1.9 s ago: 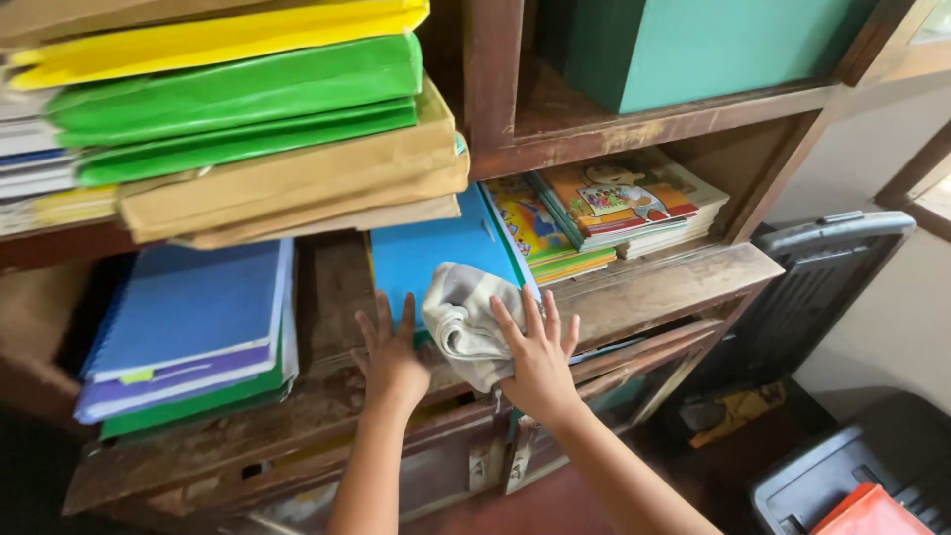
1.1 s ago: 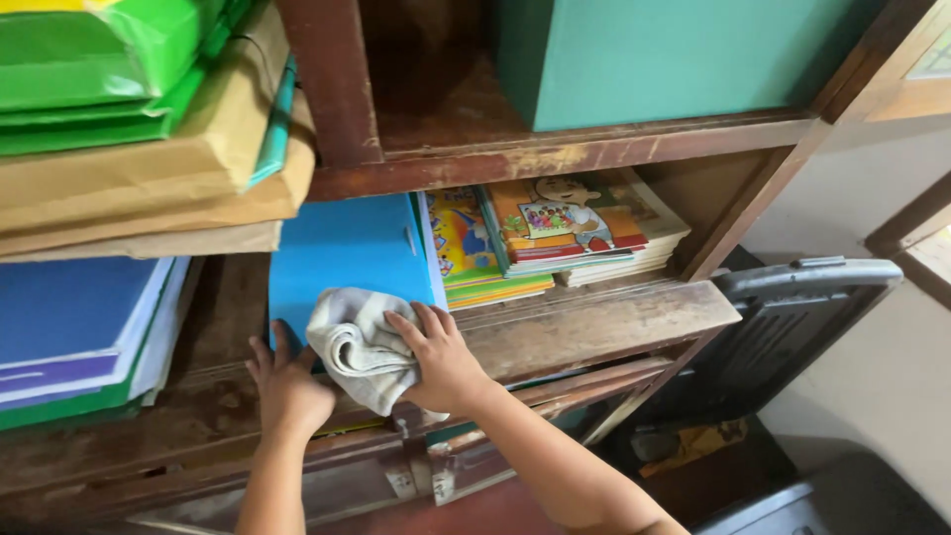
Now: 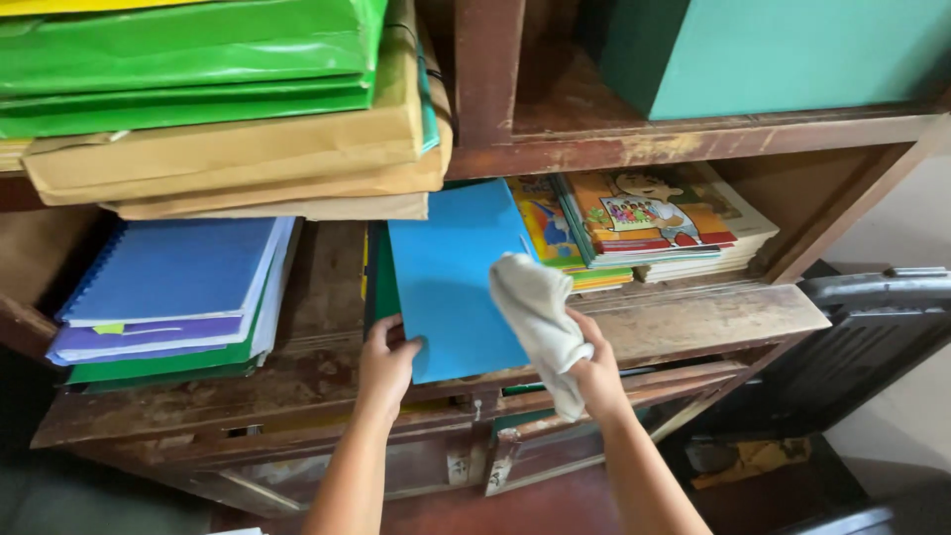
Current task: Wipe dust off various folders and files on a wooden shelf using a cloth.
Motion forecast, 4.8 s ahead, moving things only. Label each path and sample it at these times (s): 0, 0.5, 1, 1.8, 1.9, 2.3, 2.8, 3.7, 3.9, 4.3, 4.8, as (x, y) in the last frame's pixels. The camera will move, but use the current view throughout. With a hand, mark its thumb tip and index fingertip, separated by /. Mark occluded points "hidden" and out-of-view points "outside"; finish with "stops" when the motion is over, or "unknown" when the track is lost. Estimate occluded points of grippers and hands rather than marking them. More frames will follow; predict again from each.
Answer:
grey and white striped cloth: (541, 324) (536, 286) (541, 240) (544, 255) (556, 258) (601, 278) (463, 298) (554, 238) (545, 258) (590, 271) (581, 295)
light blue folder with printed survey cover: (464, 279) (463, 288) (473, 302) (449, 299) (456, 291) (443, 286) (450, 287) (457, 292) (438, 294) (457, 278) (443, 281)
left hand: (423, 345)/(407, 319) (419, 358)/(402, 326) (410, 372)/(394, 336) (369, 319)/(367, 283) (388, 299)/(373, 267) (491, 346)/(496, 292) (417, 360)/(454, 349) (394, 354)/(456, 334) (405, 346)/(455, 340) (392, 302)/(427, 300) (474, 340)/(469, 315)
right hand: (547, 365)/(554, 310) (541, 330)/(556, 284) (537, 283)/(535, 248) (531, 297)/(549, 265) (535, 304)/(558, 273) (587, 322)/(608, 284) (499, 331)/(475, 294) (559, 277)/(559, 245) (549, 302)/(551, 271) (589, 313)/(612, 275) (596, 308)/(572, 293)

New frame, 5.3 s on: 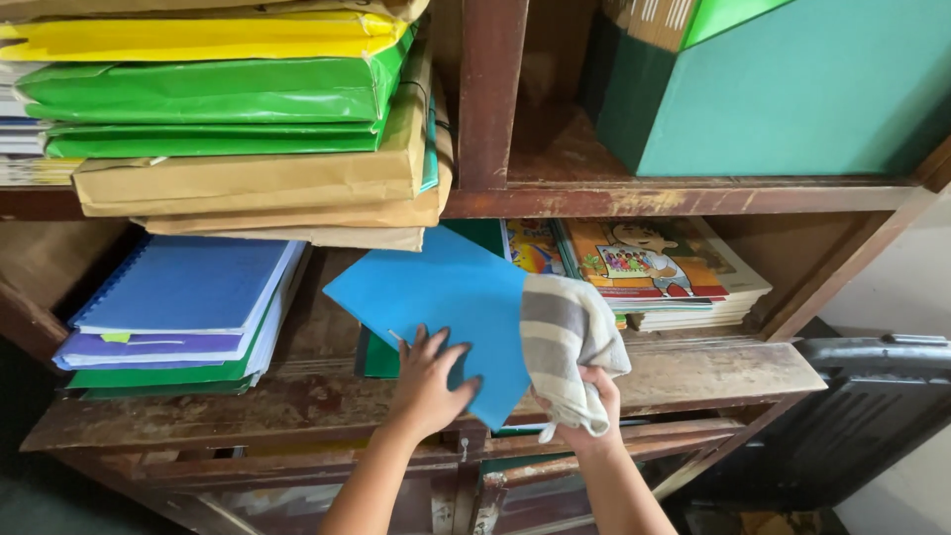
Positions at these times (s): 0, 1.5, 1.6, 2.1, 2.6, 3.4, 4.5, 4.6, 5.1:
grey and white striped cloth: (571, 348) (540, 385) (537, 373) (561, 350) (542, 347) (539, 283) (557, 294) (559, 316) (518, 359)
light blue folder with printed survey cover: (443, 320) (476, 325) (468, 325) (454, 327) (444, 343) (418, 333) (425, 319) (424, 319) (435, 314)
left hand: (483, 383)/(468, 347) (452, 376)/(470, 356) (441, 377)/(464, 351) (423, 422)/(422, 397) (410, 414)/(395, 380) (357, 401)/(343, 367) (349, 348)/(310, 323) (373, 350)/(309, 322) (444, 360)/(413, 312)
right hand: (581, 370)/(566, 347) (567, 404)/(520, 371) (565, 403)/(524, 370) (554, 388)/(540, 360) (544, 373)/(541, 354) (527, 330)/(534, 289) (558, 342)/(567, 325) (566, 336)/(558, 329) (550, 383)/(530, 373)

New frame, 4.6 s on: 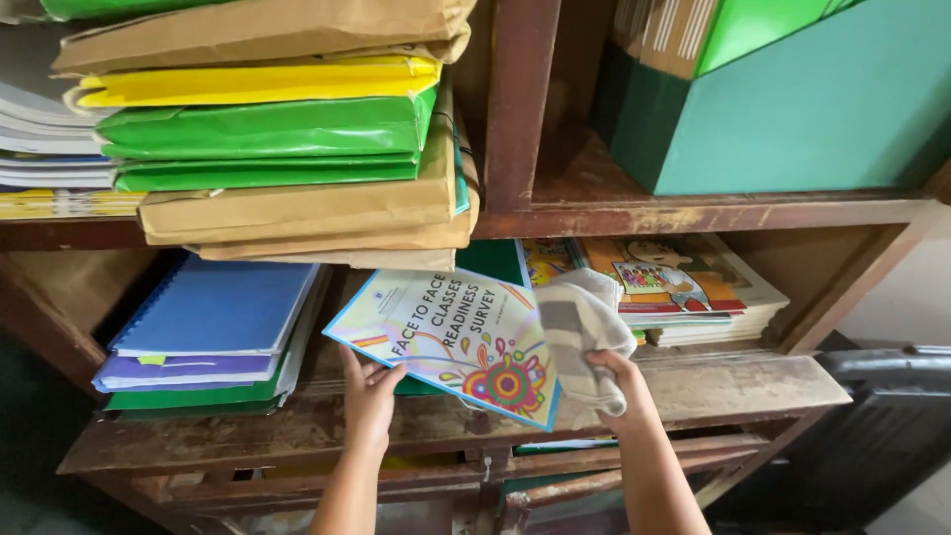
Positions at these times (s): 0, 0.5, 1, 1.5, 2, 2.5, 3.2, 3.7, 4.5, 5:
grey and white striped cloth: (585, 336) (546, 379) (580, 387) (578, 403) (626, 365) (482, 336) (493, 336) (447, 374) (563, 295) (529, 266)
light blue folder with printed survey cover: (453, 339) (465, 333) (471, 334) (483, 335) (488, 345) (421, 342) (423, 344) (421, 337) (424, 354) (427, 356)
left hand: (405, 368)/(343, 341) (475, 378)/(444, 332) (493, 417)/(504, 419) (495, 416)/(497, 401) (434, 366)/(433, 369) (339, 393)/(353, 386) (420, 409)/(415, 406) (424, 419)/(422, 415) (466, 380)/(457, 337) (465, 390)/(457, 346)
right hand: (593, 355)/(585, 349) (579, 402)/(558, 393) (605, 406)/(582, 398) (618, 421)/(593, 411) (651, 388)/(630, 369) (491, 365)/(487, 340) (517, 368)/(511, 339) (491, 403)/(463, 371) (562, 340)/(553, 305) (533, 294)/(542, 270)

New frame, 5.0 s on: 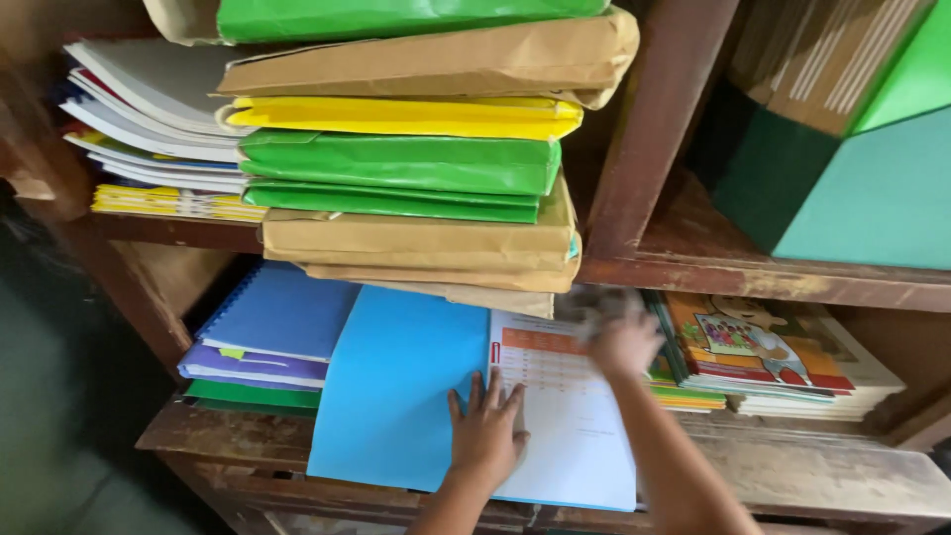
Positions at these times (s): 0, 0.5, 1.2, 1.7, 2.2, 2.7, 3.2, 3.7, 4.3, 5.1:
grey and white striped cloth: (597, 309) (440, 337) (421, 303) (323, 365) (320, 384) (355, 359) (388, 336) (417, 338) (502, 390) (583, 440)
light blue folder with printed survey cover: (484, 394) (477, 399) (481, 382) (489, 396) (486, 415) (486, 425) (490, 421) (483, 418) (482, 411) (515, 425)
left hand: (522, 437)/(517, 387) (516, 440)/(508, 399) (354, 391)/(320, 388) (332, 411)/(332, 411) (348, 433)/(352, 421) (353, 427)/(345, 401) (358, 405)/(353, 397) (359, 400)/(356, 395) (354, 379)/(351, 373) (436, 424)/(430, 414)
right hand: (599, 339)/(611, 315) (486, 351)/(465, 332) (448, 317)/(452, 319) (375, 395)/(333, 372) (368, 406)/(336, 383) (387, 385)/(367, 359) (410, 366)/(389, 348) (428, 368)/(418, 354) (511, 445)/(494, 399) (581, 503)/(585, 454)

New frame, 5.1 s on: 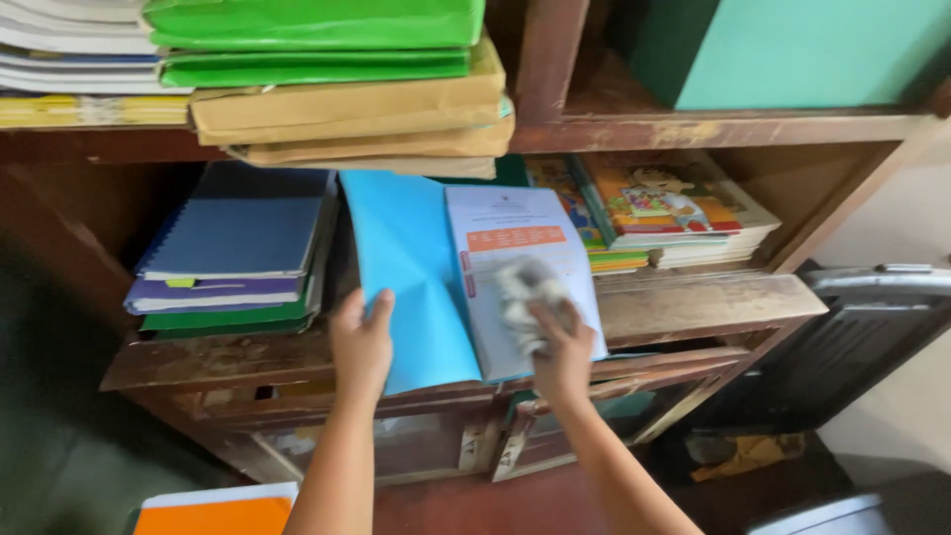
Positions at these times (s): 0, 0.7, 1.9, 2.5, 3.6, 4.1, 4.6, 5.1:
grey and white striped cloth: (530, 302) (629, 274) (554, 296) (489, 417) outside outside outside outside
light blue folder with printed survey cover: (468, 287) (518, 283) (515, 306) (476, 396) outside outside outside outside
left hand: (396, 295)/(388, 291) (561, 285)/(546, 287) (489, 342)/(466, 309) (409, 435)/(412, 406) outside outside outside outside
right hand: (534, 353)/(533, 311) (632, 289)/(623, 285) (568, 341)/(576, 278) (499, 477)/(532, 405) outside outside outside outside

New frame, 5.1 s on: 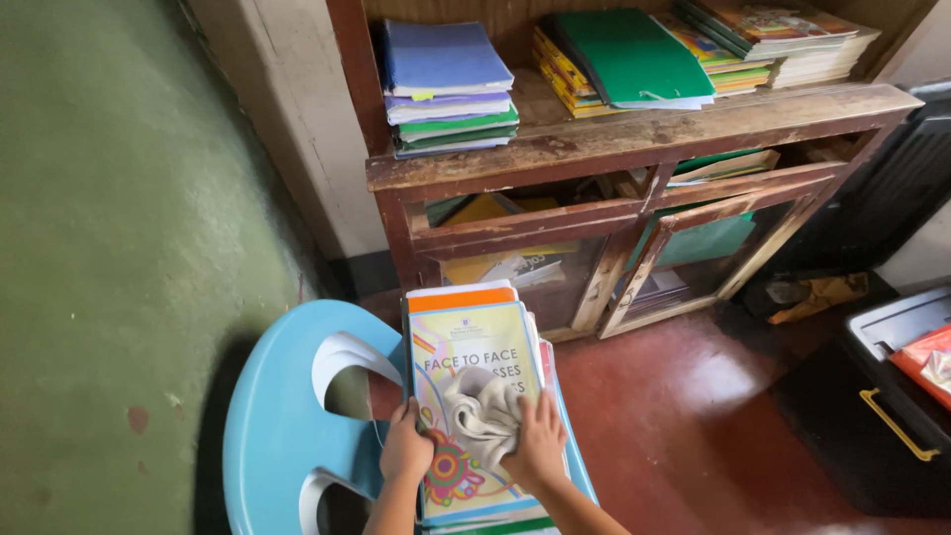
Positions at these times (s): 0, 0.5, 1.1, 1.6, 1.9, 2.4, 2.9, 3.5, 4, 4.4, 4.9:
grey and white striped cloth: (484, 418) (462, 406) (512, 369) (652, 326) (751, 317) (832, 260) (769, 143) (746, 82) (752, 49) (719, 42) (700, 52)
left hand: (423, 433)/(411, 400) (421, 434)/(412, 391) (442, 407)/(438, 359) (578, 350)/(572, 293) (686, 338)/(683, 275) (755, 301)/(745, 240) (714, 179)/(703, 139) (700, 129)/(684, 88) (684, 108)/(676, 57) (669, 87)/(662, 51) (634, 97)/(607, 81)
right hand: (500, 451)/(518, 397) (495, 445)/(480, 383) (538, 422)/(516, 360) (674, 400)/(650, 314) (780, 390)/(751, 303) (861, 335)/(833, 252) (795, 205)/(773, 131) (768, 134)/(751, 69) (769, 96)/(780, 21) (723, 93)/(746, 17) (703, 101)/(711, 28)

